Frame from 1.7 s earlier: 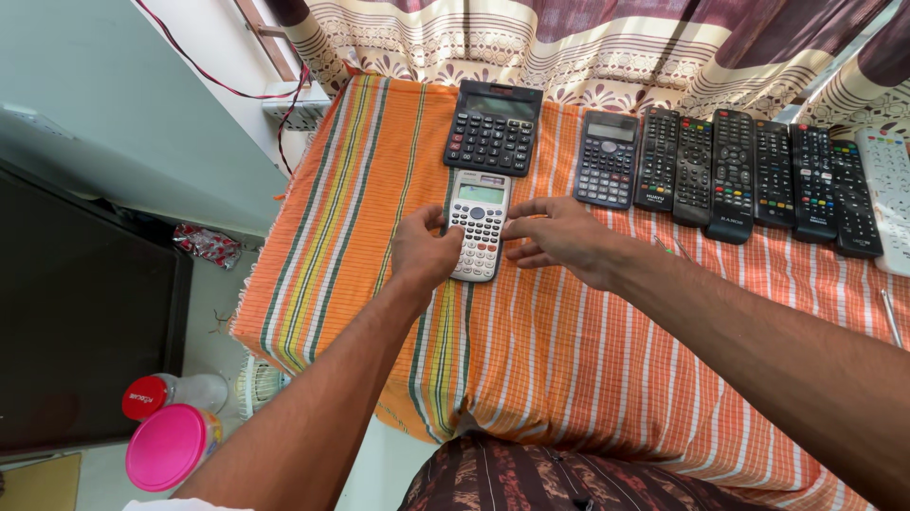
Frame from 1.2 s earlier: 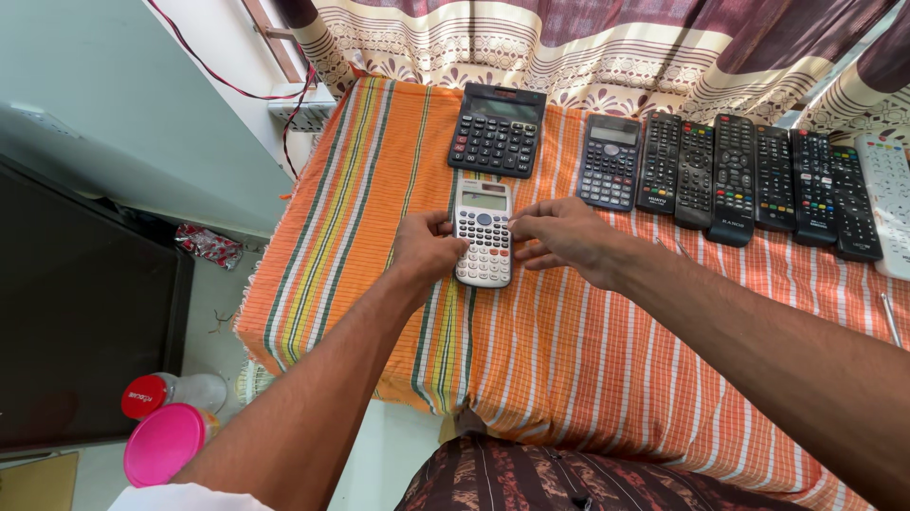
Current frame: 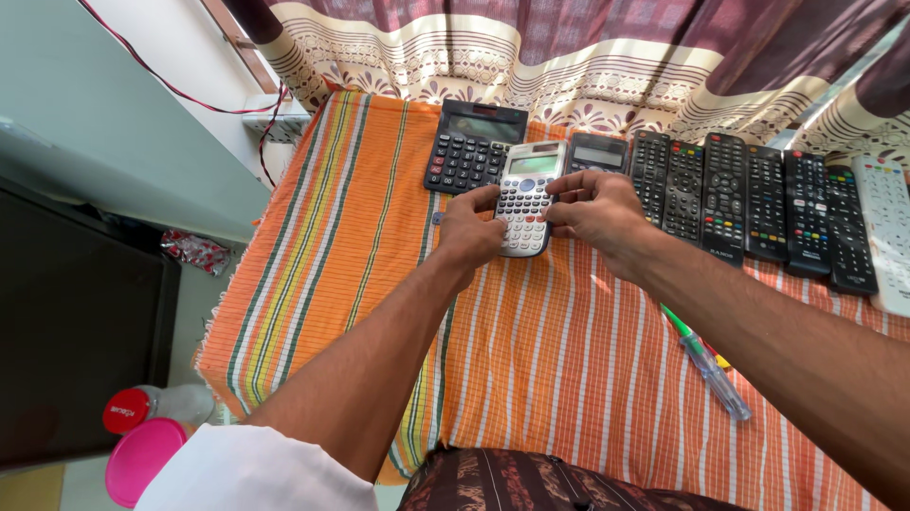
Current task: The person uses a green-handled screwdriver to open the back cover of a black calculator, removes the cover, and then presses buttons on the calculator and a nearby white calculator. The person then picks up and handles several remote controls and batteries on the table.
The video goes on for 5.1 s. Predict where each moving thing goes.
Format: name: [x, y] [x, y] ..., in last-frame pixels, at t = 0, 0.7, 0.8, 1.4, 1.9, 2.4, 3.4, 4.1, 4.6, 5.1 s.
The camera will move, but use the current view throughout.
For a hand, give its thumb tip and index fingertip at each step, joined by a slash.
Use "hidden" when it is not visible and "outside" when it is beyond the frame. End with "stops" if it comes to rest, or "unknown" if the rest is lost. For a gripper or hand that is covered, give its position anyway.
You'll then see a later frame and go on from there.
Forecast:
white scientific calculator: [528, 199] [548, 178] [551, 177] [539, 183] [543, 181] [536, 184] [533, 176] stops
left hand: [505, 222]/[496, 190] [528, 196]/[511, 169] [527, 200]/[512, 173] [520, 198]/[517, 175] [524, 194]/[526, 174] [516, 195]/[524, 175] [533, 200]/[534, 190] [525, 215]/[518, 194] [489, 214]/[469, 188] [438, 203]/[447, 196]
right hand: [547, 215]/[551, 196] [567, 183]/[569, 167] [567, 182]/[569, 166] [562, 190]/[560, 176] [567, 185]/[568, 174] [566, 192]/[564, 183] [586, 195]/[580, 190] [569, 208]/[566, 201] [537, 211]/[537, 194] [520, 214]/[522, 195]

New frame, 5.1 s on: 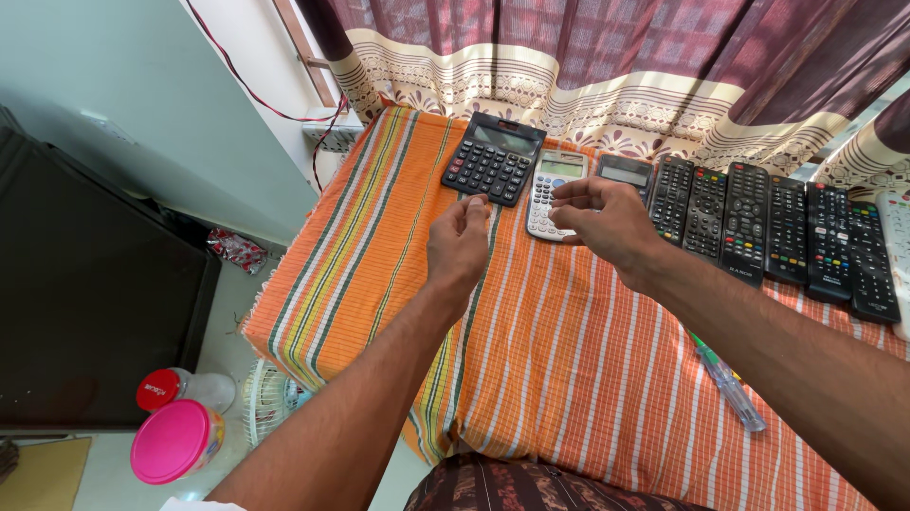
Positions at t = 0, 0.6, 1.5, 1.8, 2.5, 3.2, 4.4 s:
left hand: [478, 201]/[485, 197] [494, 218]/[500, 214] [633, 230]/[612, 211] [687, 229]/[672, 206] [784, 259]/[768, 235] [907, 301]/[882, 279] outside
right hand: [553, 215]/[554, 200] [573, 223]/[576, 208] [725, 236]/[725, 219] [781, 250]/[780, 231] [893, 285]/[891, 271] outside outside

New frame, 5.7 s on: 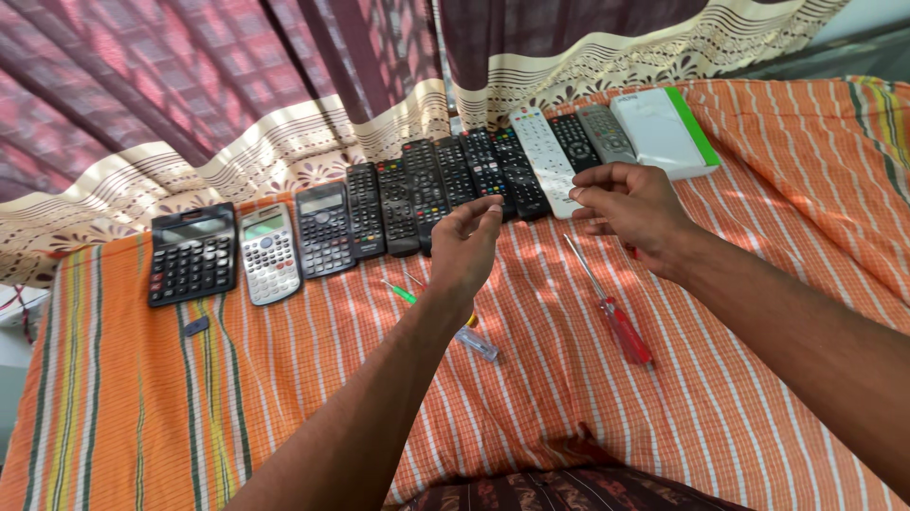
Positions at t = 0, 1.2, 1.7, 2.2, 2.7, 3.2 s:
green screwdriver with clear handle: [464, 336] [464, 336] [464, 336] [451, 335] [456, 338] [500, 299]
small red and yellow screwdriver: [459, 299] [459, 299] [459, 299] [451, 312] [454, 317] [497, 278]
left hand: [496, 209]/[500, 201] [350, 248]/[350, 232] [377, 285]/[372, 274] [440, 330]/[430, 336] [453, 334]/[439, 338] [499, 298]/[482, 295]
right hand: [577, 193]/[575, 186] [432, 212]/[432, 202] [456, 257]/[455, 247] [467, 320]/[470, 307] [473, 331]/[468, 323] [514, 302]/[508, 289]

